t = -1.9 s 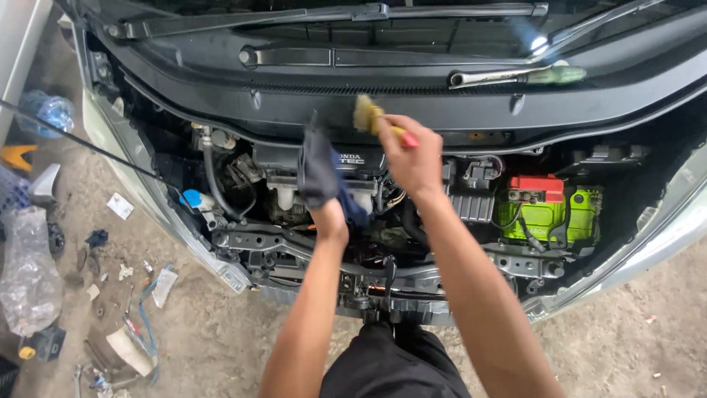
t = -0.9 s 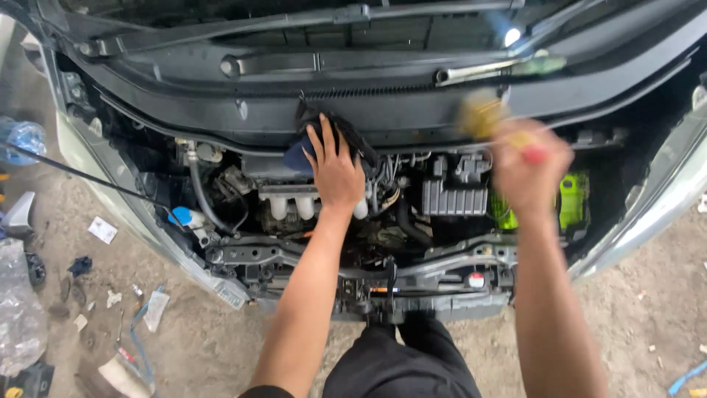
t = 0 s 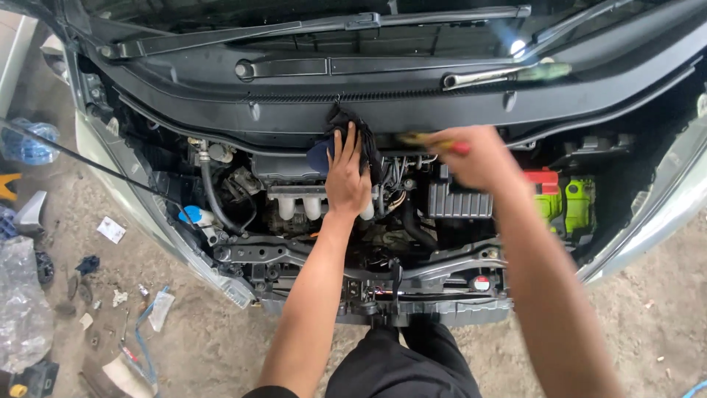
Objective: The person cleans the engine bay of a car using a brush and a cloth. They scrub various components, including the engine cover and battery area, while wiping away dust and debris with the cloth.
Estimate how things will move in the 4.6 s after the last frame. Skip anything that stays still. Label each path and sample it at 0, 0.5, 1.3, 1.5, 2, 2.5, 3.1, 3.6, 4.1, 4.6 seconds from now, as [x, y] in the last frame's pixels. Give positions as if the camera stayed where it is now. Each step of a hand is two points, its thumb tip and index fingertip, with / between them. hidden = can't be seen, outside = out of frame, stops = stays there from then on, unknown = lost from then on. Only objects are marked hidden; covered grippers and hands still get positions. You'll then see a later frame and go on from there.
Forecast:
yellow paintbrush with red-tipped handle: [433, 143] [456, 146] [534, 207] [567, 206] [560, 206] [554, 218] [576, 146] [628, 103] [646, 94] [521, 140]
dark blue and black cloth: [345, 145] [345, 146] [468, 117] [467, 117] [402, 135] [463, 156] [472, 157] [485, 114] [463, 125] [464, 125]
left hand: [365, 161]/[361, 132] [364, 159]/[359, 131] [504, 131]/[517, 90] [501, 125]/[517, 94] [431, 144]/[415, 109] [476, 158]/[473, 144] [487, 172]/[487, 146] [483, 127]/[477, 98] [446, 123]/[445, 113] [441, 123]/[437, 117]
right hand: [443, 161]/[426, 147] [450, 160]/[444, 146] [532, 221]/[537, 204] [567, 217]/[568, 201] [566, 222]/[563, 204] [565, 227]/[561, 216] [580, 146]/[580, 142] [634, 111]/[639, 107] [636, 107]/[637, 102] [536, 161]/[522, 147]

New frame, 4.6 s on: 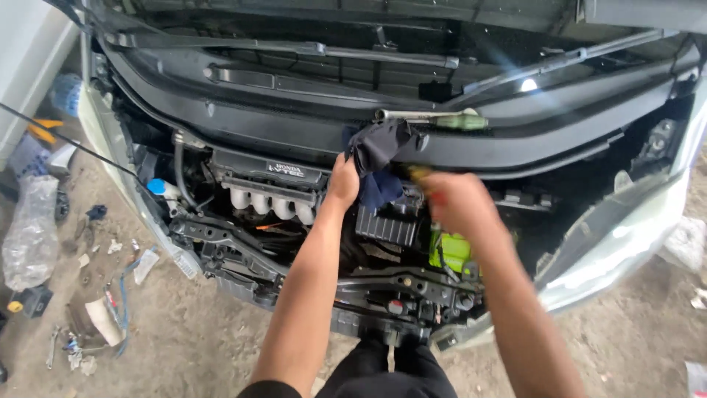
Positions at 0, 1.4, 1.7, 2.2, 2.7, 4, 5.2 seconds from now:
yellow paintbrush with red-tipped handle: [423, 180] [548, 182] [543, 168] [513, 200] [517, 251] [547, 253] [598, 145]
dark blue and black cloth: [380, 157] [375, 159] [376, 157] [381, 150] [490, 140] [468, 179] [485, 157]
left hand: [354, 151]/[361, 144] [364, 153]/[380, 142] [361, 155]/[383, 150] [390, 168]/[397, 140] [510, 172]/[530, 134] [484, 194]/[493, 181] [491, 180]/[505, 148]
right hand: [433, 202]/[422, 187] [544, 175]/[549, 176] [533, 164]/[532, 165] [515, 197]/[514, 196] [520, 252]/[523, 249] [554, 255]/[548, 253] [613, 151]/[616, 145]

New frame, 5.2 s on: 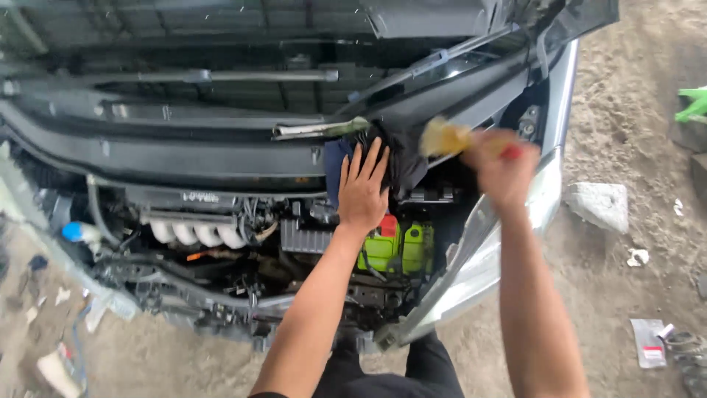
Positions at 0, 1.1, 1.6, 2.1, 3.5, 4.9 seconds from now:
yellow paintbrush with red-tipped handle: [462, 142] [517, 126] [493, 173] [552, 206] [547, 140] [552, 138]
dark blue and black cloth: [373, 164] [380, 164] [402, 158] [480, 104] [469, 119] [465, 120]
left hand: [385, 184]/[387, 154] [391, 183]/[391, 151] [422, 188]/[421, 144] [496, 128]/[520, 92] [481, 128]/[482, 101] [480, 132]/[480, 103]
right hand: [475, 146]/[476, 140] [504, 148]/[502, 137] [493, 187]/[488, 174] [559, 214]/[556, 205] [535, 148]/[534, 143] [539, 149]/[538, 136]

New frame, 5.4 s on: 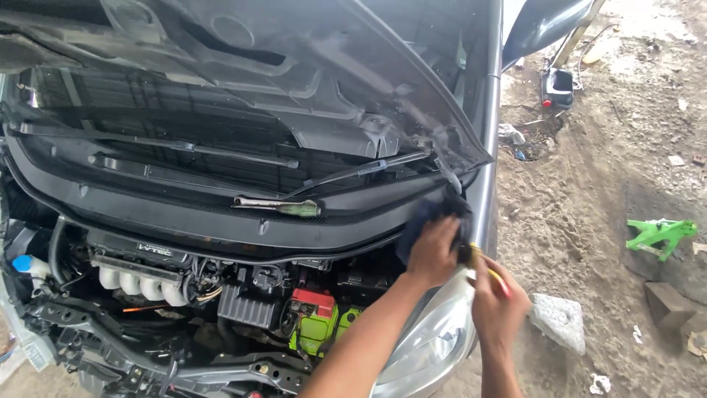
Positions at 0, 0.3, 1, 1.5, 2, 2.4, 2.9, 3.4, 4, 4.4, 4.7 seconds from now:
yellow paintbrush with red-tipped handle: [482, 263] [509, 288] [461, 256] [453, 257] [436, 261] [402, 276] [389, 278] [371, 290] [367, 276] [337, 279] [369, 280]
dark blue and black cloth: [435, 223] [449, 244] [424, 289] [390, 338] [350, 324] [332, 319] [315, 316] [317, 304] [319, 298] stops
left hand: [455, 245]/[456, 218] [447, 271]/[454, 248] [411, 295]/[426, 285] [373, 370]/[393, 336] [335, 331]/[344, 325] [319, 318]/[331, 312] [301, 318]/[319, 313] [306, 301]/[321, 294] [306, 295]/[319, 290] [298, 292]/[315, 296] [301, 293]/[317, 296]
right hand: [474, 259]/[476, 254] [511, 289]/[513, 284] [456, 267]/[459, 253] [445, 264]/[443, 257] [432, 271]/[431, 262] [396, 283]/[398, 276] [385, 283]/[385, 279] [368, 290]/[370, 287] [363, 277]/[366, 273] [334, 285]/[334, 280] [354, 290]/[356, 283]

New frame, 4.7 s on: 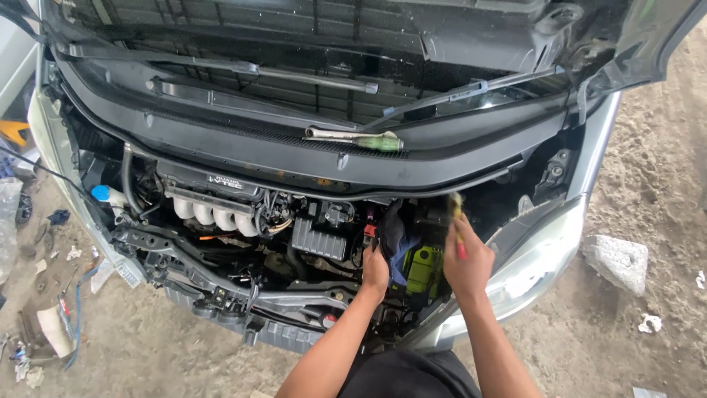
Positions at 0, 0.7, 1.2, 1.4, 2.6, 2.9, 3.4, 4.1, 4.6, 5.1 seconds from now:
yellow paintbrush with red-tipped handle: [457, 221] [504, 267] [506, 286] [510, 291] [533, 311] [535, 310] [532, 311] [536, 315] [483, 263] [429, 258]
dark blue and black cloth: [395, 235] [434, 213] [434, 212] [434, 213] [437, 210] [431, 230] [420, 234] [418, 236] [399, 259] [358, 253]
left hand: [382, 231]/[396, 234] [445, 223]/[428, 202] [444, 222]/[434, 202] [437, 228]/[439, 203] [454, 230]/[450, 210] [406, 243]/[448, 239] [429, 263]/[444, 242] [441, 249]/[445, 245] [406, 292]/[417, 274] [362, 261]/[360, 258]
right hand: [440, 231]/[442, 224] [507, 266]/[501, 262] [513, 283]/[504, 279] [518, 291]/[509, 286] [541, 309]/[534, 304] [542, 311]/[536, 305] [540, 312]/[535, 304] [545, 314]/[538, 307] [483, 262]/[484, 257] [423, 269]/[423, 260]

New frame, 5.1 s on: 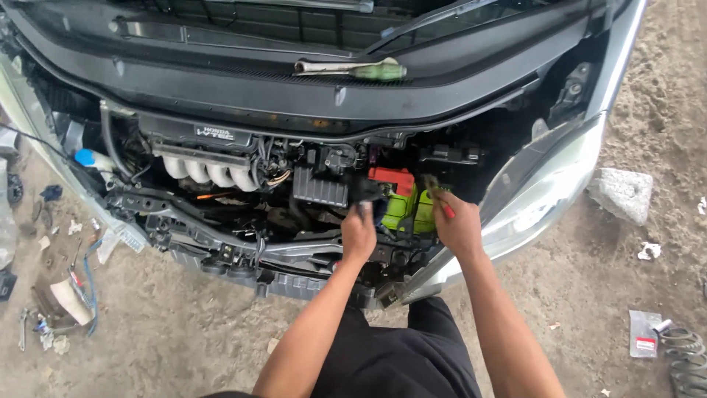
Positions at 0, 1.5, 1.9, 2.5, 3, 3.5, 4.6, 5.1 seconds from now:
yellow paintbrush with red-tipped handle: [439, 196] [435, 241] [460, 278] [463, 279] [464, 259] [389, 228] [401, 246] [428, 288]
dark blue and black cloth: [365, 196] [396, 194] [416, 202] [413, 225] [401, 238] [334, 194] [384, 192] [394, 206]
left hand: [369, 203]/[367, 202] [402, 215]/[402, 194] [433, 231]/[436, 206] [430, 254]/[425, 233] [417, 257]/[410, 249] [340, 212]/[344, 208] [389, 207]/[385, 188] [406, 238]/[398, 210]
right hand: [432, 207]/[431, 199] [431, 234]/[431, 230] [466, 274]/[458, 273] [470, 272]/[466, 269] [467, 256]/[467, 253] [391, 241]/[387, 235] [390, 249]/[387, 241] [422, 289]/[424, 281]

